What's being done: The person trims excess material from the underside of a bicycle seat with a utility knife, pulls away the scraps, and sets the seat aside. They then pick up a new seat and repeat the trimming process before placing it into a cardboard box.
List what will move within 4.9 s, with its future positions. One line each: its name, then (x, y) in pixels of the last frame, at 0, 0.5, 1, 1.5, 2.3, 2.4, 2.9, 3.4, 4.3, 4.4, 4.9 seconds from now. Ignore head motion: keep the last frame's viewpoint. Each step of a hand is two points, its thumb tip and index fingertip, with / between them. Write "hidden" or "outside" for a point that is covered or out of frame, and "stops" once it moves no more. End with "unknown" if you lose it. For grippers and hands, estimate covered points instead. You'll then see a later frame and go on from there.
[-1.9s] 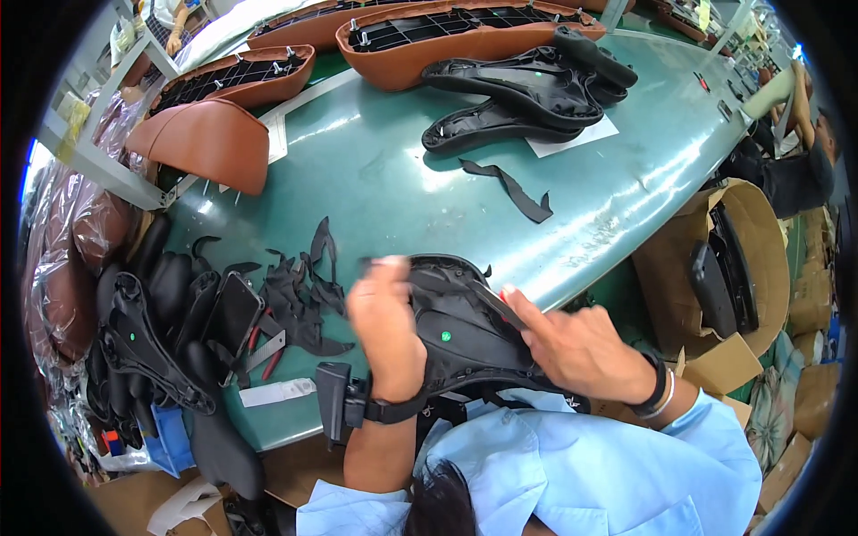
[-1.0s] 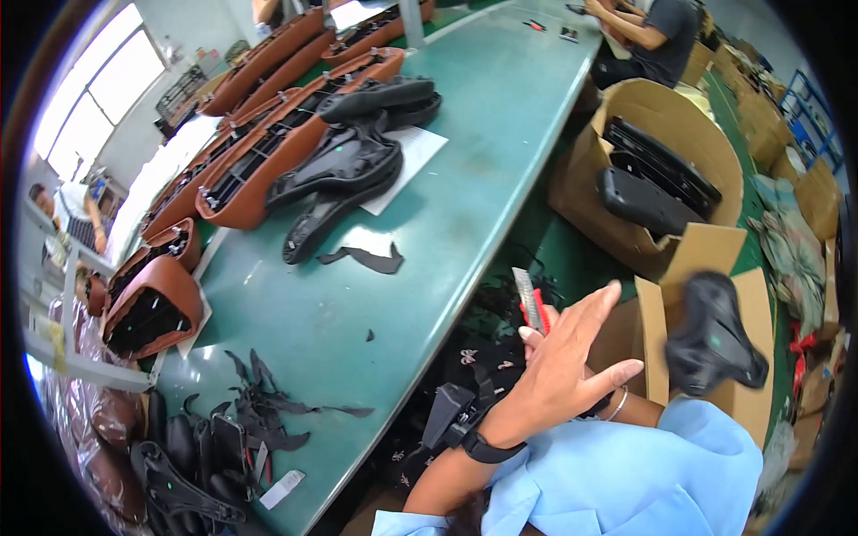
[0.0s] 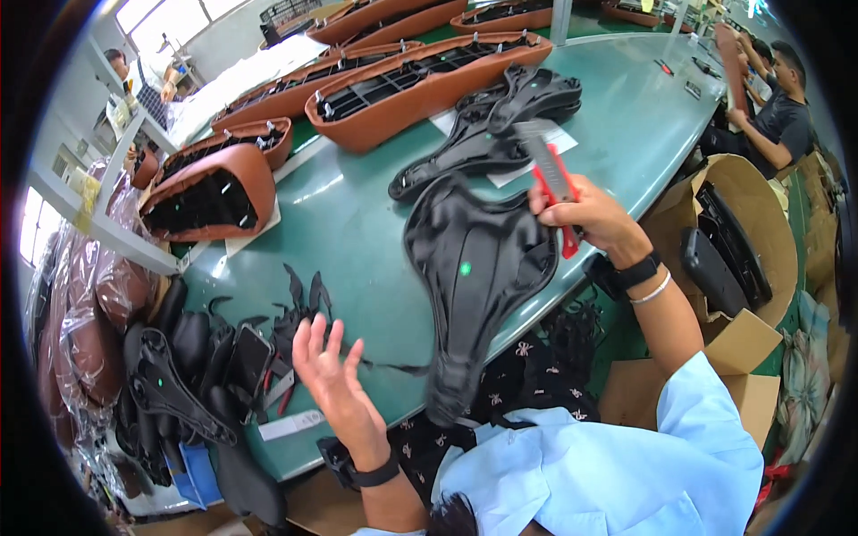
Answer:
red utility knife: (552, 185) (454, 235) (525, 323) (526, 364) (553, 318) (548, 352) (541, 351) (553, 293) (526, 386) (529, 377) (516, 324)
black bicycle seat: (469, 275) (438, 345) (442, 337) (441, 334) (449, 327) (448, 325) (445, 324) (458, 319) (465, 319) (464, 317) (426, 337)
left hand: (328, 352)/(312, 320) (410, 371)/(380, 368) (467, 328)/(457, 331) (459, 328)/(451, 331) (463, 365)/(461, 358) (463, 359)/(461, 355) (465, 348)/(460, 347) (491, 323)/(479, 315) (451, 264)/(448, 264) (424, 260)/(416, 256) (388, 352)/(382, 330)
right hand: (542, 216)/(533, 207) (450, 269)/(451, 248) (536, 338)/(525, 297) (552, 387)/(525, 341) (551, 356)/(553, 301) (559, 367)/(535, 337) (574, 362)/(522, 353) (566, 309)/(552, 261) (539, 396)/(524, 343) (544, 390)/(524, 339) (534, 339)/(493, 316)

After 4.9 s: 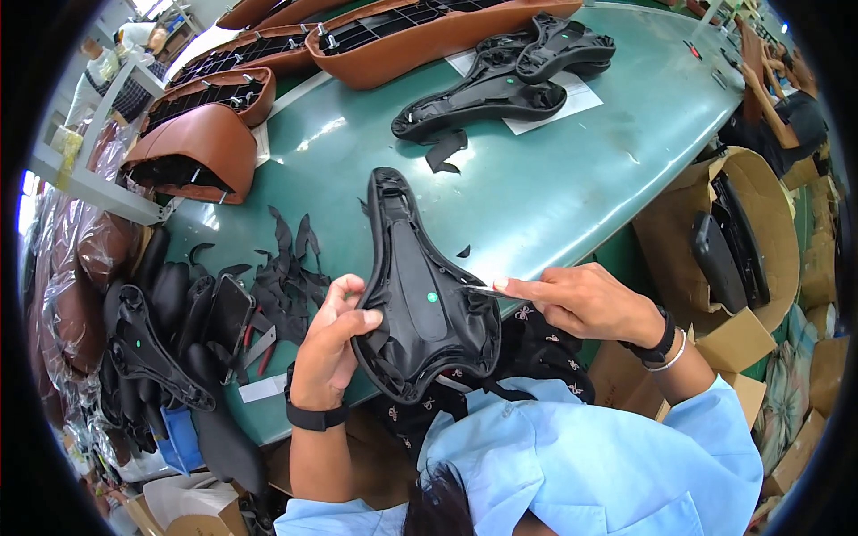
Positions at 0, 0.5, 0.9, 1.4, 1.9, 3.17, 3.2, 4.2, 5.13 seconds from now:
red utility knife: (523, 289) (518, 282) (528, 314) (473, 289) (481, 224) (545, 311) (548, 307) (543, 294) (530, 355)
black bicycle seat: (421, 295) (410, 304) (408, 312) (410, 337) (426, 318) (420, 331) (421, 330) (402, 332) (409, 367)
twisted black scrap strip: hidden hidden hidden hidden hidden (467, 289) (463, 292) (397, 191) (397, 191)
left hand: (377, 313)/(372, 286) (385, 309)/(390, 268) (384, 320)/(387, 283) (404, 353)/(384, 318) (417, 319)/(387, 304) (474, 285)/(456, 288) (473, 286)/(457, 291) (393, 325)/(380, 293) (399, 364)/(356, 344)
right hand: (541, 308)/(500, 279) (536, 297)/(492, 281) (545, 333)/(502, 301) (491, 319)/(479, 251) (479, 267)/(468, 222) (569, 326)/(532, 284) (568, 325)/(534, 281) (550, 313)/(539, 265) (533, 371)/(536, 305)

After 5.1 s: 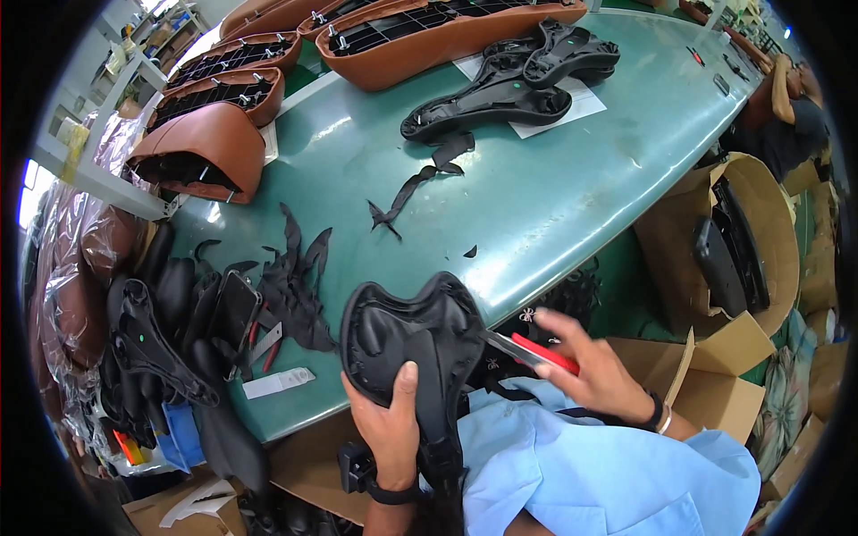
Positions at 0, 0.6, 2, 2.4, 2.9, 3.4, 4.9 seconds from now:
red utility knife: (536, 354) (434, 279) (435, 226) (468, 277) (511, 351) (641, 268) (540, 283)
black bicycle seat: (418, 364) (396, 359) (445, 342) (443, 348) (440, 352) (559, 286) hidden
black bicycle seat: (570, 55) (570, 55) (570, 55) (570, 55) (570, 55) (570, 55) (428, 299)
left hand: (409, 361)/(365, 341) (386, 352)/(347, 329) (452, 320)/(435, 313) (425, 286)/(417, 291) (291, 282)/(302, 269) (510, 296)/(470, 240) (360, 315)/(352, 297)
right hand: (539, 370)/(543, 305) (447, 300)/(423, 264) (433, 274)/(429, 240) (499, 293)/(459, 251) (538, 376)/(513, 324) (637, 280)/(646, 257) (530, 309)/(520, 274)

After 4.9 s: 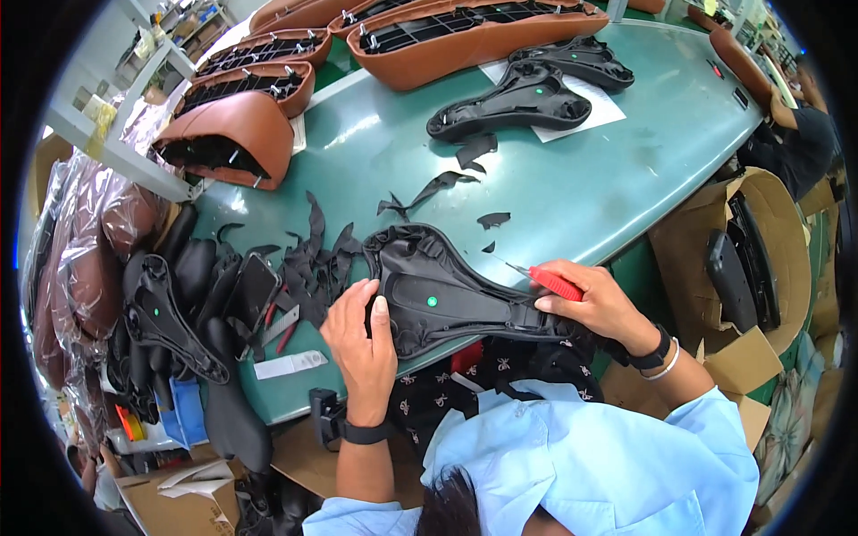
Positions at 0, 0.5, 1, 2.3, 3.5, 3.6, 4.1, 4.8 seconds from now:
red utility knife: (552, 283) (550, 332) (561, 308) (515, 330) (533, 334) (529, 289) (522, 294) (503, 256)
black bicycle seat: (442, 295) (441, 291) (436, 290) (460, 274) (428, 294) (421, 274) (415, 267) (408, 273)
long thin black scrap strip: hidden hidden hidden hidden hidden hidden (424, 229) (442, 249)
left hand: (375, 304)/(369, 286) (455, 328)/(449, 324) (457, 323)/(451, 322) (432, 238)/(425, 238) (457, 291)/(450, 295) (469, 296)/(463, 304) (406, 170)/(409, 191) (452, 244)/(440, 256)
right hand: (542, 308)/(534, 273) (569, 341)/(522, 332) (595, 320)/(538, 316) (542, 359)/(513, 305) (562, 365)/(530, 316) (557, 308)/(520, 269) (544, 319)/(518, 268) (532, 277)/(496, 236)

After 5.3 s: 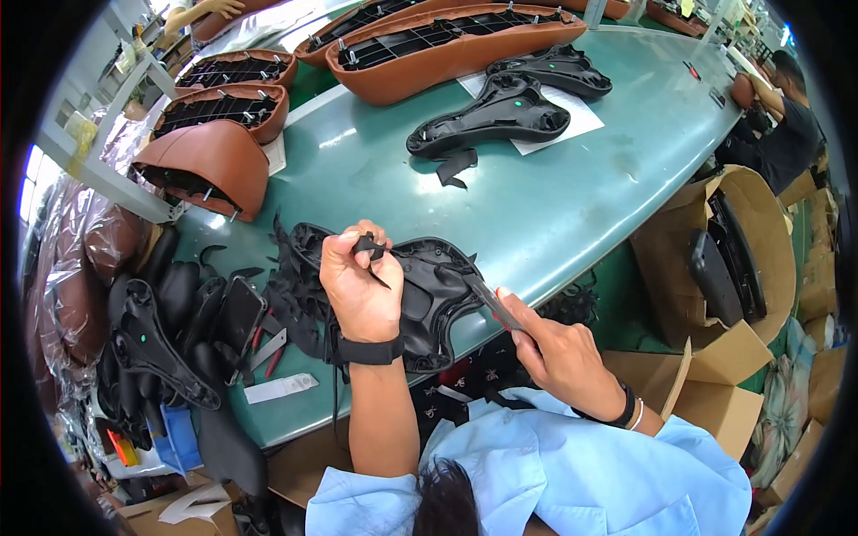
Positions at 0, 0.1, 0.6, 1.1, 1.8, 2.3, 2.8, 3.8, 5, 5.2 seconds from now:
red utility knife: (504, 314) (505, 309) (498, 301) (536, 289) (507, 342) (481, 280) (502, 289) (488, 243) (499, 297) (503, 294)
black bicycle seat: (405, 292) (405, 294) (404, 295) (411, 303) (410, 362) (417, 373) (426, 373) (452, 334) (455, 354) (454, 353)
long thin black scrap strip: (371, 251) (383, 249) (387, 186) (552, 211) stops
left hand: (352, 234)/(355, 263) (362, 232)/(362, 261) (358, 202)/(358, 194) (399, 298)/(365, 272) (405, 362)/(369, 332) (420, 373)/(368, 348) (412, 368)/(376, 336) (479, 282)/(475, 279) (452, 293)/(437, 293) (453, 294)/(438, 299)
right hand: (520, 340)/(509, 287) (521, 330)/(513, 278) (522, 326)/(501, 280) (546, 309)/(534, 267) (514, 366)/(502, 313) (487, 315)/(486, 254) (496, 317)/(474, 282) (496, 279)/(488, 228) (540, 317)/(501, 277) (535, 312)/(496, 275)

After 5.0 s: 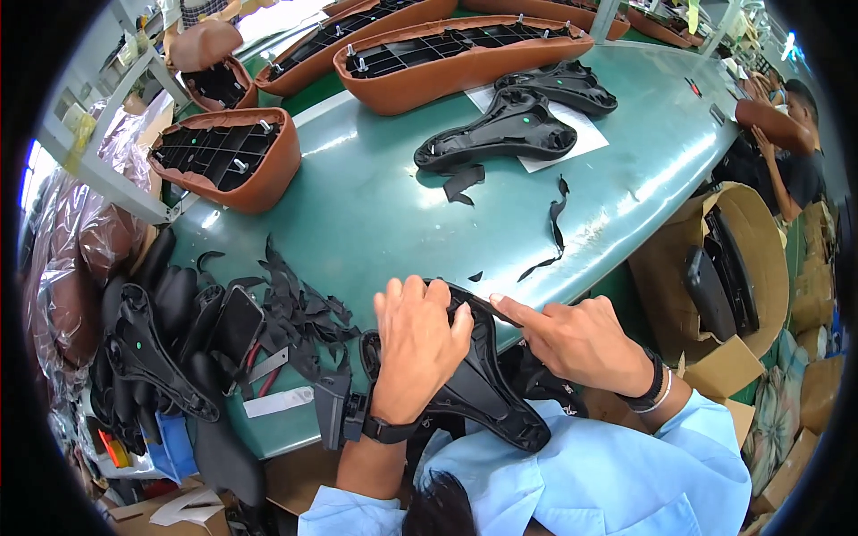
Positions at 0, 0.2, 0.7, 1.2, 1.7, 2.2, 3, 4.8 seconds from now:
red utility knife: (501, 314) (506, 311) (498, 320) (510, 361) (523, 330) (602, 281) (618, 139) (520, 289)
black bicycle seat: (456, 368) (455, 368) (456, 355) (450, 339) (450, 339) (465, 335) hidden hidden
black bicycle seat: (504, 134) (504, 134) (504, 134) (504, 134) (504, 134) (504, 134) (504, 134) (444, 318)
narrow black scrap strip: hidden (435, 314) (441, 294) (383, 302) (370, 310) hidden hidden hidden
left hand: (454, 309)/(439, 308) (455, 310)/(440, 315) (425, 258)/(432, 282) (281, 289)/(306, 289) (274, 291)/(299, 289) (413, 320)/(359, 277) (468, 299)/(458, 295) (470, 295)/(462, 298)
right hand: (542, 334)/(505, 295) (537, 329)/(500, 292) (520, 350)/(503, 299) (535, 390)/(517, 345) (544, 343)/(512, 316) (600, 300)/(600, 255) (598, 154)/(602, 139) (539, 306)/(527, 267)

